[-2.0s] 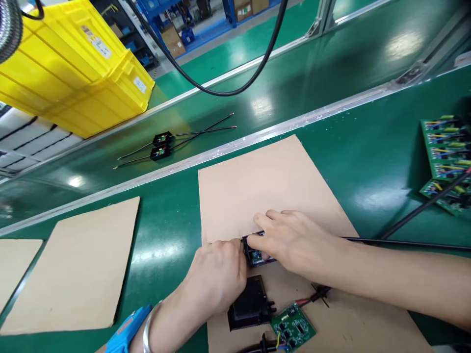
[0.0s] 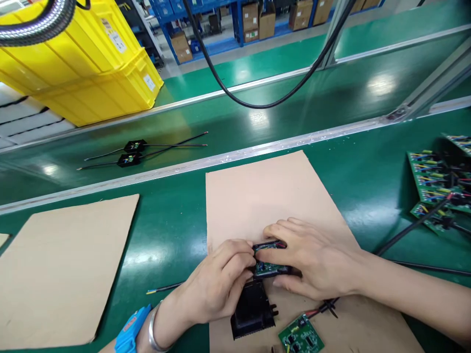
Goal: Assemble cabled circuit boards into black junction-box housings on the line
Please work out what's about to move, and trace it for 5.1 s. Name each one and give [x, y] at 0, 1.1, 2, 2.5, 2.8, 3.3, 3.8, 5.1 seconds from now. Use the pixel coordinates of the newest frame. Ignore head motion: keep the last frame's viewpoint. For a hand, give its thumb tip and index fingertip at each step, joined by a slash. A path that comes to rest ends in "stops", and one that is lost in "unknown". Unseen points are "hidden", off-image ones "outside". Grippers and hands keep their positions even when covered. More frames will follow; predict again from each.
black junction-box housing: [269, 261] [279, 254] [275, 270] [279, 265] [277, 263] [277, 260] [286, 271] [178, 156]
green circuit board with cables: [269, 264] [286, 250] [280, 271] [282, 262] [282, 263] [278, 258] [286, 271] [178, 156]
left hand: [241, 271]/[258, 262] [262, 283]/[282, 266] [268, 286]/[274, 271] [257, 286]/[273, 273] [259, 289]/[277, 272] [269, 292]/[286, 257] [234, 258]/[241, 249] [234, 213]/[237, 196]
right hand: [279, 278]/[261, 261] [314, 251]/[306, 256] [295, 254]/[299, 266] unknown

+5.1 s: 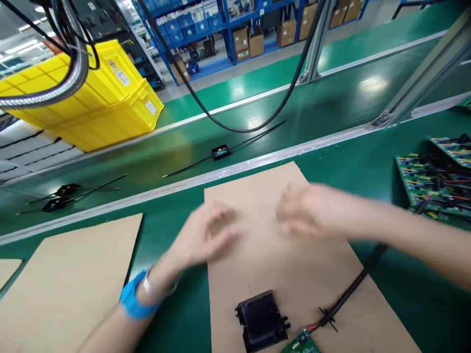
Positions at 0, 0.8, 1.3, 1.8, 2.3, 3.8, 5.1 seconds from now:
black junction-box housing: [261, 320] [257, 325] [273, 309] [278, 300] [281, 300] [285, 285] [292, 289]
green circuit board with cables: [302, 344] [259, 311] [271, 300] [278, 294] [278, 295] [283, 280] [293, 287]
left hand: [230, 229]/[232, 212] [261, 312]/[268, 317] [250, 326]/[257, 277] [248, 308]/[267, 287] [250, 305]/[258, 309] [259, 303]/[265, 312] [280, 318]/[295, 303]
right hand: [287, 224]/[285, 218] [290, 309]/[270, 305] [290, 295]/[280, 292] [295, 293]/[293, 300] [302, 294]/[288, 298] [273, 331]/[274, 319] [334, 283]/[319, 277]

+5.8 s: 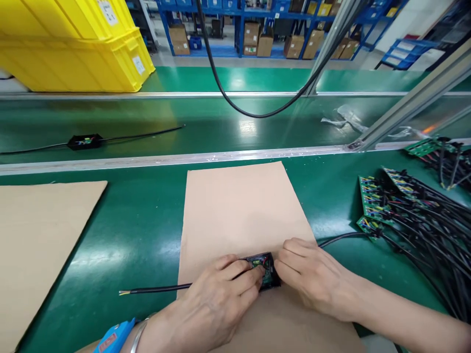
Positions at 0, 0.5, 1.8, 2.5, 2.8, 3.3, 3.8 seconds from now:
black junction-box housing: [261, 273] [262, 273] [259, 273] [262, 280] [227, 253] [199, 140] [199, 140]
green circuit board with cables: [261, 271] [261, 270] [259, 269] [262, 280] [231, 254] [199, 139] [199, 139]
left hand: [247, 299]/[263, 285] [249, 307]/[261, 288] [253, 305]/[275, 282] [240, 305]/[248, 262] [219, 272]/[229, 242] [191, 150]/[193, 130] unknown
right hand: [286, 270]/[289, 288] [290, 260]/[288, 278] [291, 266]/[284, 271] [289, 267]/[282, 264] [299, 249]/[299, 247] [309, 142]/[303, 134] unknown

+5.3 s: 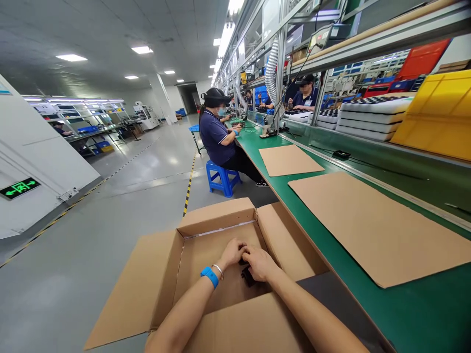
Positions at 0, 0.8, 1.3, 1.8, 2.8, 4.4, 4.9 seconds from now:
black junction-box housing: [246, 267] [408, 270] outside outside outside outside hidden
black junction-box housing: [249, 278] [452, 324] outside outside outside outside hidden
brown cardboard sheet: [210, 265] [212, 223] [335, 182] [374, 221] [409, 176] hidden hidden
left hand: [244, 246]/[242, 242] [207, 196]/[198, 197] [282, 160]/[281, 162] [320, 187]/[316, 189] [357, 199]/[349, 189] unknown
right hand: [247, 270]/[245, 261] [443, 294]/[447, 307] outside unknown

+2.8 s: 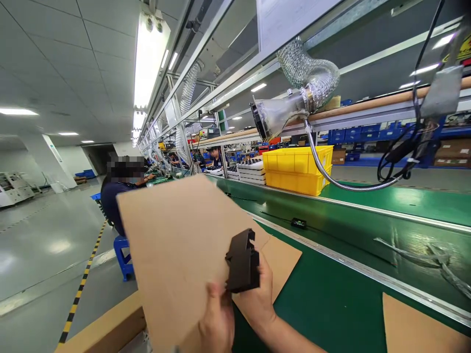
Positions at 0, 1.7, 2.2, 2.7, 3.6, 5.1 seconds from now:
black junction-box housing: [242, 249] [346, 339] outside outside outside outside
black junction-box housing: [243, 275] outside hidden hidden hidden hidden
brown cardboard sheet: [188, 260] [253, 224] stops
right hand: [240, 265]/[240, 259] outside unknown

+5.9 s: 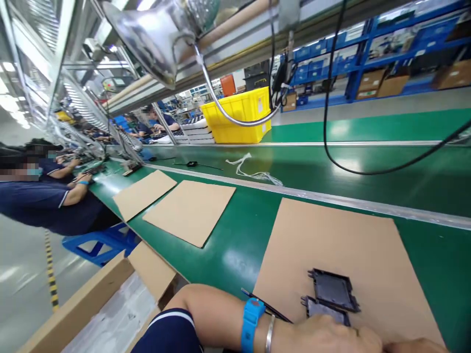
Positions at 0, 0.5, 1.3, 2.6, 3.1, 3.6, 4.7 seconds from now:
black junction-box housing: [333, 289] [333, 289] [326, 282] [328, 284] [328, 286] [326, 281] [331, 276]
green circuit board with cables: [427, 333] [402, 310] [334, 264] [340, 268] [340, 273] [335, 270] [339, 261]
left hand: outside/[371, 350] [354, 323]/[359, 307] [325, 277]/[325, 266] [307, 267]/[310, 277] [299, 271]/[305, 278] [304, 265]/[306, 273] [311, 284]/[332, 287]

